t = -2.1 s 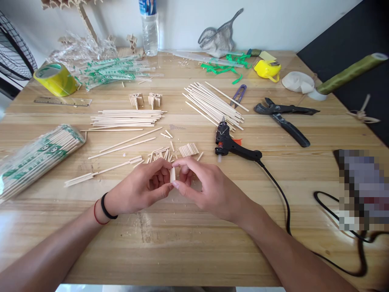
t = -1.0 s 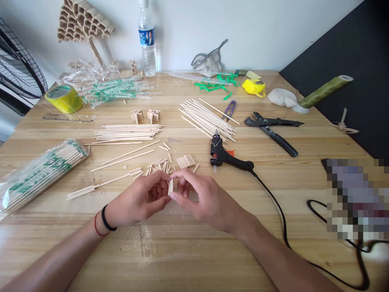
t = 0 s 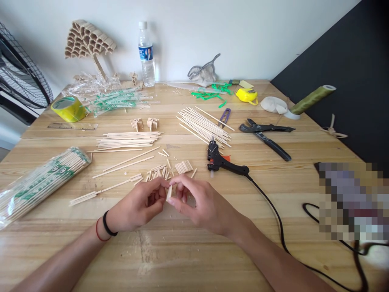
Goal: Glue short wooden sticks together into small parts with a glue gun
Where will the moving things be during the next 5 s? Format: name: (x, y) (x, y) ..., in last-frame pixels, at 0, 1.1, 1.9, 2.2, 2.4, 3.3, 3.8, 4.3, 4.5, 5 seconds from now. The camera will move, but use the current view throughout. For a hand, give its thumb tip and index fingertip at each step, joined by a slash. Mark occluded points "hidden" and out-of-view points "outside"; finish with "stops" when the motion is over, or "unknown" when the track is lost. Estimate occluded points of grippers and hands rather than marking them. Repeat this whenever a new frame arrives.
small panel of glued short wooden sticks: (170, 193) (170, 193) (169, 194) (169, 194) (169, 194) (169, 194) (175, 188) (170, 192) stops
left hand: (168, 201)/(171, 197) (171, 204)/(172, 194) (168, 204)/(171, 196) (169, 201)/(170, 195) (171, 199)/(171, 195) (171, 201)/(170, 195) (167, 195)/(171, 175) (165, 194)/(170, 173) (161, 195)/(169, 173) (158, 199)/(168, 172)
right hand: (170, 200)/(168, 190) (171, 200)/(169, 192) (170, 200)/(168, 191) (170, 200)/(168, 191) (170, 201)/(169, 192) (171, 201)/(169, 192) (177, 197)/(178, 188) (175, 200)/(170, 192) (173, 204)/(167, 195) (173, 203)/(171, 192)

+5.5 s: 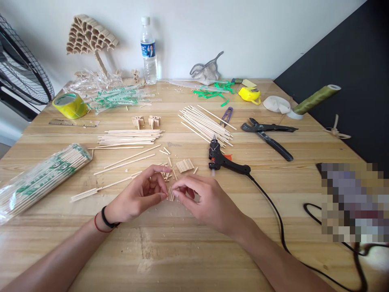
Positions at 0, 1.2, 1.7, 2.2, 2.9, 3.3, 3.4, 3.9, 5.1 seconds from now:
left hand: (167, 193)/(172, 172) (172, 201)/(174, 180) (172, 202)/(173, 179) (170, 200)/(173, 176) (172, 199)/(176, 173) (174, 198)/(174, 212) (174, 199)/(175, 214) (174, 201)/(171, 216) (170, 198)/(165, 215)
right hand: (175, 192)/(172, 194) (178, 198)/(177, 206) (181, 196)/(179, 203) (182, 192)/(190, 205) (174, 194)/(176, 201) (177, 190)/(177, 195) (172, 195)/(171, 195) (175, 193)/(174, 202) (178, 195)/(179, 204)

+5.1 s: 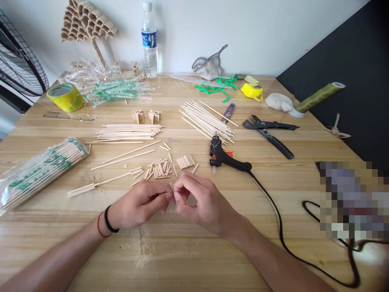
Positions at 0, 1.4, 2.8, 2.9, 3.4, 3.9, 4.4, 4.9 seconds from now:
left hand: (171, 195)/(166, 212) (174, 201)/(196, 198) (172, 221)/(191, 224) (172, 220)/(191, 222) (176, 226)/(192, 222) (176, 225)/(191, 223) stops
right hand: (179, 192)/(180, 201) (183, 192)/(174, 195) (176, 192)/(174, 193) (181, 189)/(172, 191) (175, 196)/(176, 199) (184, 197)/(174, 193) (193, 181)/(178, 186) (189, 177)/(176, 183)

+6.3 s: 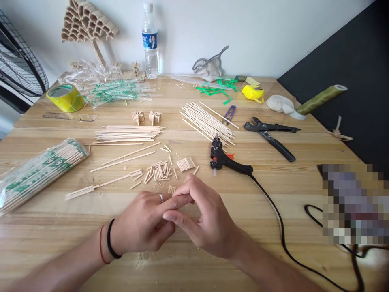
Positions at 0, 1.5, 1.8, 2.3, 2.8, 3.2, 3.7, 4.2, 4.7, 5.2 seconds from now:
small panel of glued short wooden sticks: (171, 190) (171, 190) (171, 190) (171, 190) (171, 190) (171, 192) (171, 183) (171, 182) (170, 183) (169, 185)
left hand: (173, 216)/(195, 202) (170, 210)/(182, 210) (170, 211)/(180, 219) (169, 201)/(183, 198) (164, 182)/(167, 182) (164, 180)/(163, 181) (158, 176)/(156, 188) (170, 190)/(172, 175) (169, 192)/(173, 178) (171, 193)/(171, 184)
right hand: (164, 212)/(176, 207) (177, 192)/(168, 198) (170, 201)/(170, 203) (175, 195)/(163, 187) (180, 182)/(182, 192) (170, 197)/(173, 188) (172, 190)/(171, 178) (175, 187)/(168, 174) (175, 191)/(167, 177) (171, 192)/(168, 176)

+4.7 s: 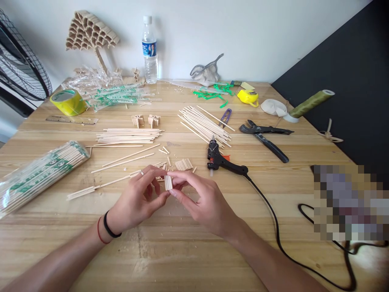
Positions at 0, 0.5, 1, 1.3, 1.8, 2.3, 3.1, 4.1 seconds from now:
left hand: (168, 191)/(171, 178) (170, 192)/(170, 184) (172, 194)/(170, 187) (172, 193)/(169, 185) (174, 194)/(170, 186) (174, 195)/(170, 189) stops

